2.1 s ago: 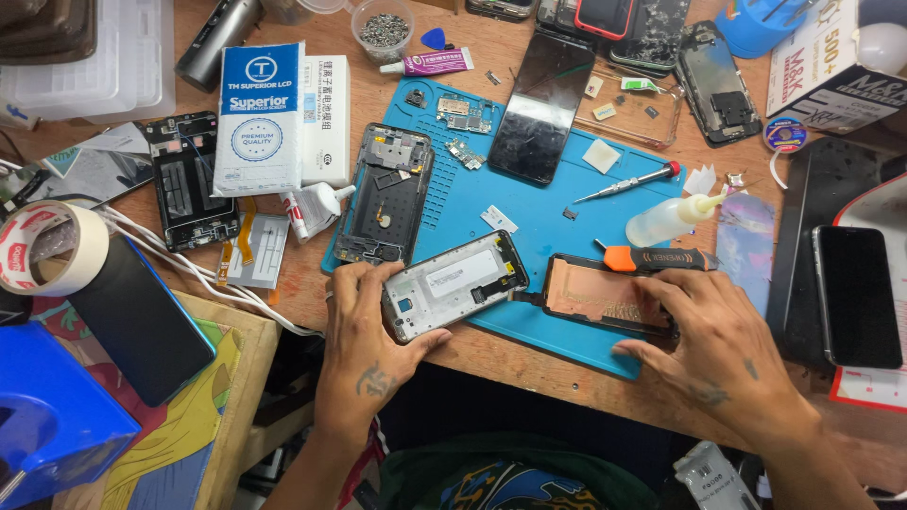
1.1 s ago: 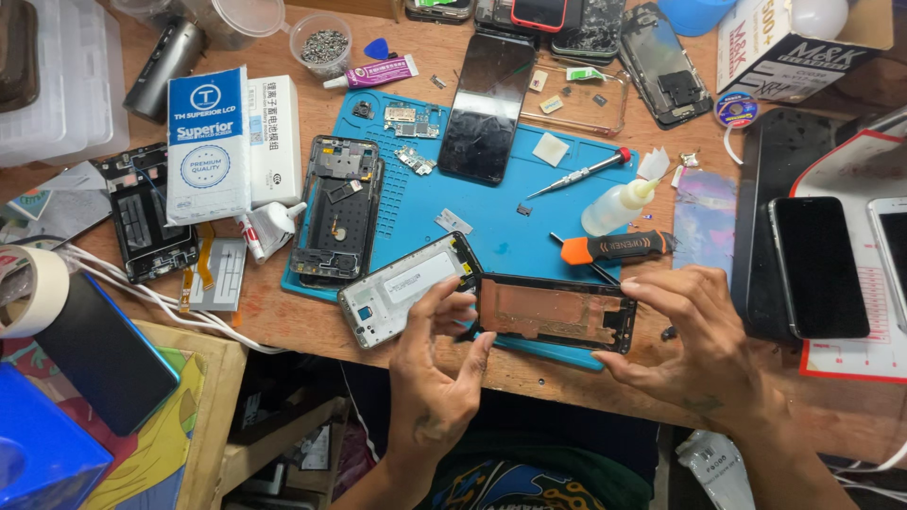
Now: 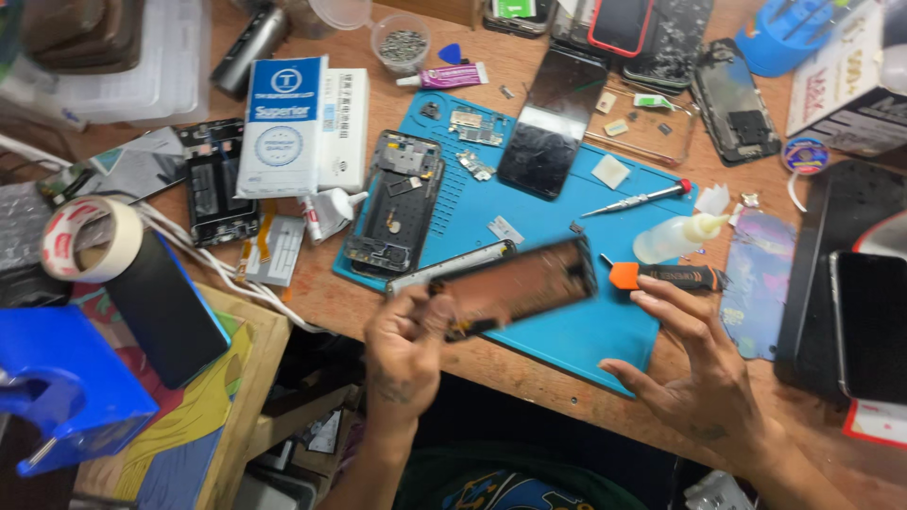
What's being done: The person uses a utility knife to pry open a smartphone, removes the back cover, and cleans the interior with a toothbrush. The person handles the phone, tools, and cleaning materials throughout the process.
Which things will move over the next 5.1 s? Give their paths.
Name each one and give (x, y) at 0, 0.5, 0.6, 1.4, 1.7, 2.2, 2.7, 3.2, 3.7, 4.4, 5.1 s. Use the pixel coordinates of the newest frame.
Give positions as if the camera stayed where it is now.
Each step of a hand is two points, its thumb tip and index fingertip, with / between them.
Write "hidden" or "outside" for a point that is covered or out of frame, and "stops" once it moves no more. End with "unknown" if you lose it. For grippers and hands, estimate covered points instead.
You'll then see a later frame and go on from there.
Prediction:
silver phone frame: (451, 265) (451, 265) (451, 265) (451, 265) (451, 265) (451, 265) (451, 290) (518, 308) (539, 310) (544, 304) (549, 297)
black phone screen with copper backing: (510, 288) (247, 239) (227, 228) (276, 140) (288, 147) stops
translucent squeeze bottle with yellow nozzle: (676, 237) (676, 237) (676, 237) (676, 237) (676, 237) (676, 237) (676, 237) (746, 202) (783, 175) (767, 170) (754, 164)
left hand: (443, 301)/(452, 307) (226, 316)/(201, 305) (209, 297)/(172, 281) (265, 230)/(262, 186) (320, 363)/(309, 351) (394, 367)/(389, 345) (438, 349)/(381, 273) (490, 356)/(460, 281) (523, 349)/(512, 253) (508, 354)/(504, 264) (493, 333)/(483, 256)
right hand: (605, 373)/(642, 300) (564, 367)/(575, 309) (562, 368)/(573, 313) (564, 368)/(567, 323) (561, 368)/(563, 326) (552, 367)/(544, 329) (711, 272)/(796, 244) (718, 221)/(764, 191) (766, 186)/(816, 168) (760, 185)/(826, 138) (663, 278)/(666, 245)

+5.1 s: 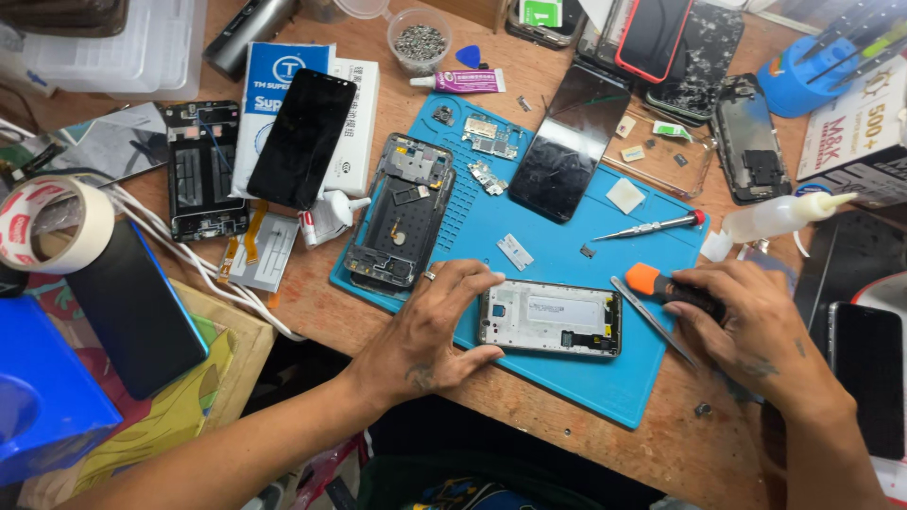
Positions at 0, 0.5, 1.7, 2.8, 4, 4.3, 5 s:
silver phone frame: (550, 319) (545, 315) (520, 310) stops
orange and black pry tool: (672, 292) (687, 280) (694, 285) stops
metal tweezers: (653, 320) (653, 320) (645, 367) (641, 368) (650, 338) (638, 347) (625, 335)
left hand: (498, 360)/(496, 280) (488, 349)/(478, 339) (508, 366)/(478, 285) (517, 360)/(490, 280) stops
right hand: (671, 313)/(675, 280) (687, 297)/(703, 263) (623, 341)/(639, 344) (618, 339)/(639, 349) (624, 321)/(636, 321) (611, 333)/(626, 331) (603, 320)/(620, 323)

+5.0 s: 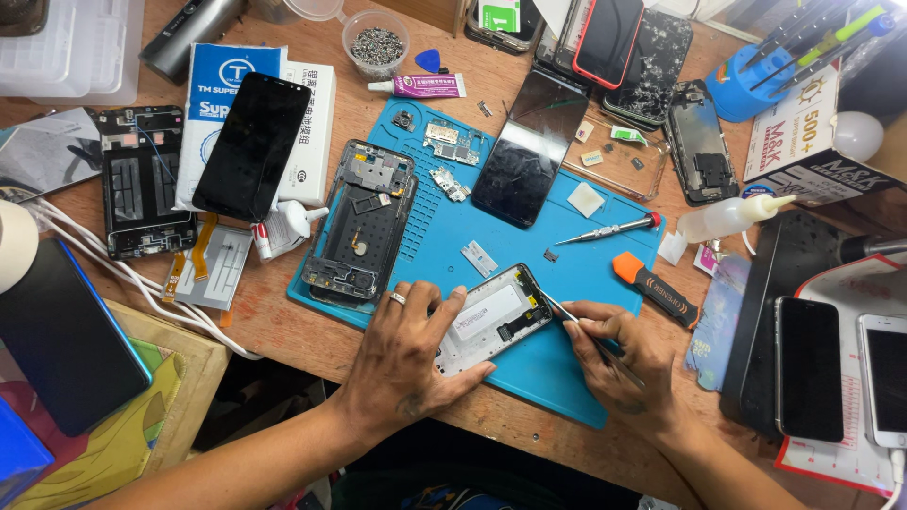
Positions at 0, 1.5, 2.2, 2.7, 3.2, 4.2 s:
metal tweezers: (594, 341) (597, 334) (575, 364) (572, 358) (569, 368) (562, 357)
left hand: (490, 374)/(456, 296) (488, 374)/(455, 297) (497, 386)/(452, 323) stops
right hand: (573, 328)/(589, 330) (572, 322)/(588, 322) (551, 345)/(569, 344) (546, 350)/(560, 348) (537, 350)/(552, 344) (527, 343)/(546, 331)

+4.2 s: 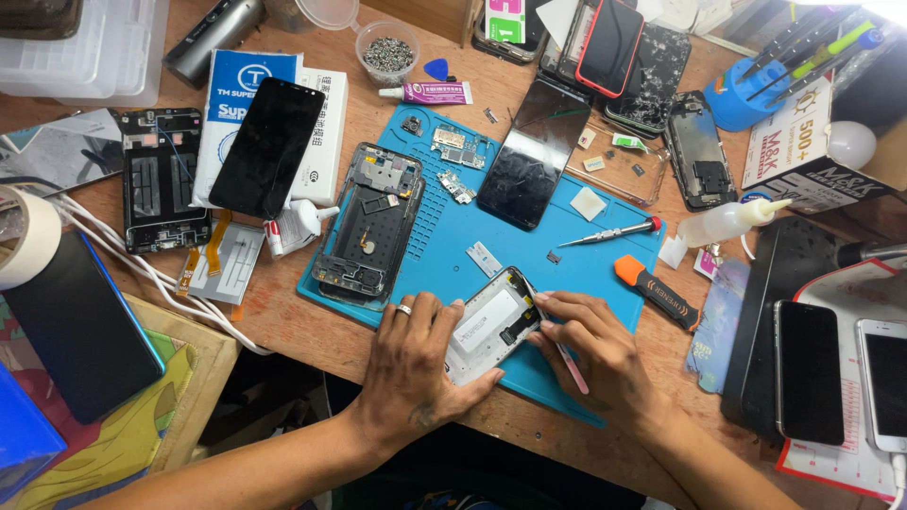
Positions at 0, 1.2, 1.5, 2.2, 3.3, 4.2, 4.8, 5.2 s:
metal tweezers: (564, 353) (571, 363) (577, 373) (548, 339) (576, 356) (570, 370) (552, 348) (543, 343)
left hand: (498, 378)/(457, 314) (499, 374)/(455, 311) (497, 373)/(457, 310) (498, 376)/(457, 308) (500, 378)/(459, 307) (505, 401)/(473, 305) stops
right hand: (530, 339)/(549, 327) (546, 356)/(561, 350) (554, 363)/(568, 359) (520, 324)/(535, 317) (551, 344)/(563, 336) (547, 353)/(562, 349) (524, 343)/(544, 334) (518, 333)/(533, 329)

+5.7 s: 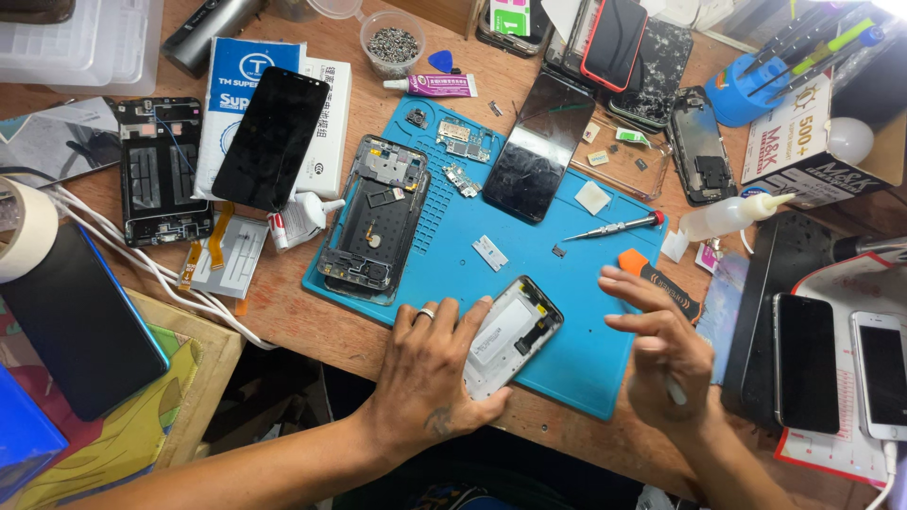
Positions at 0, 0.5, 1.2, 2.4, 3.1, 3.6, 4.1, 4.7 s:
silver phone frame: (507, 337) (508, 335) (505, 327) (502, 313) stops
metal tweezers: (669, 380) (637, 340) (640, 347) stops
left hand: (504, 397)/(482, 304) (491, 382)/(488, 297) (490, 374)/(485, 294) (489, 349)/(476, 289) unknown
right hand: (629, 345)/(618, 327) (620, 342)/(623, 301) (663, 301)/(670, 272) (650, 301)/(655, 278) (632, 315)/(633, 282) (614, 286)/(620, 268) (613, 285)/(618, 267) (644, 322)/(655, 285)

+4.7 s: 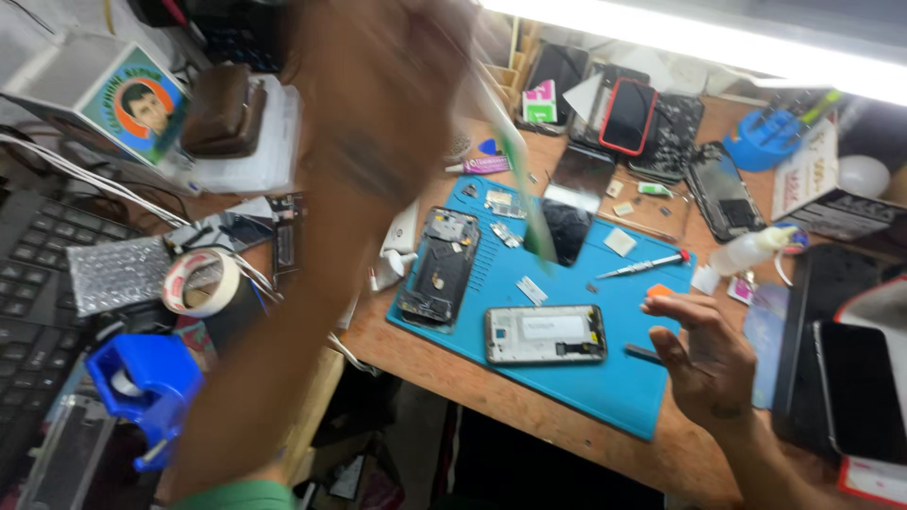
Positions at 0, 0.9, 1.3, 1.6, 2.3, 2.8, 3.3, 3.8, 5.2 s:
white and green toothbrush: (510, 142) (626, 361) (639, 396) (614, 354) (615, 360) (628, 373) (608, 374) (607, 374) (663, 367)
left hand: (495, 126)/(489, 108) (592, 389)/(569, 317) (594, 388)/(567, 317) (593, 388)/(566, 317) (592, 389)/(565, 317) (595, 387)/(562, 305) (595, 387)/(559, 298) (593, 385)/(560, 298) (564, 302)/(564, 303)
right hand: (654, 333)/(660, 302) (627, 380)/(611, 337) (649, 431)/(627, 374) (620, 378)/(606, 333) (627, 389)/(602, 340) (637, 403)/(614, 356) (622, 398)/(599, 349) (621, 395)/(599, 348) (648, 387)/(639, 340)

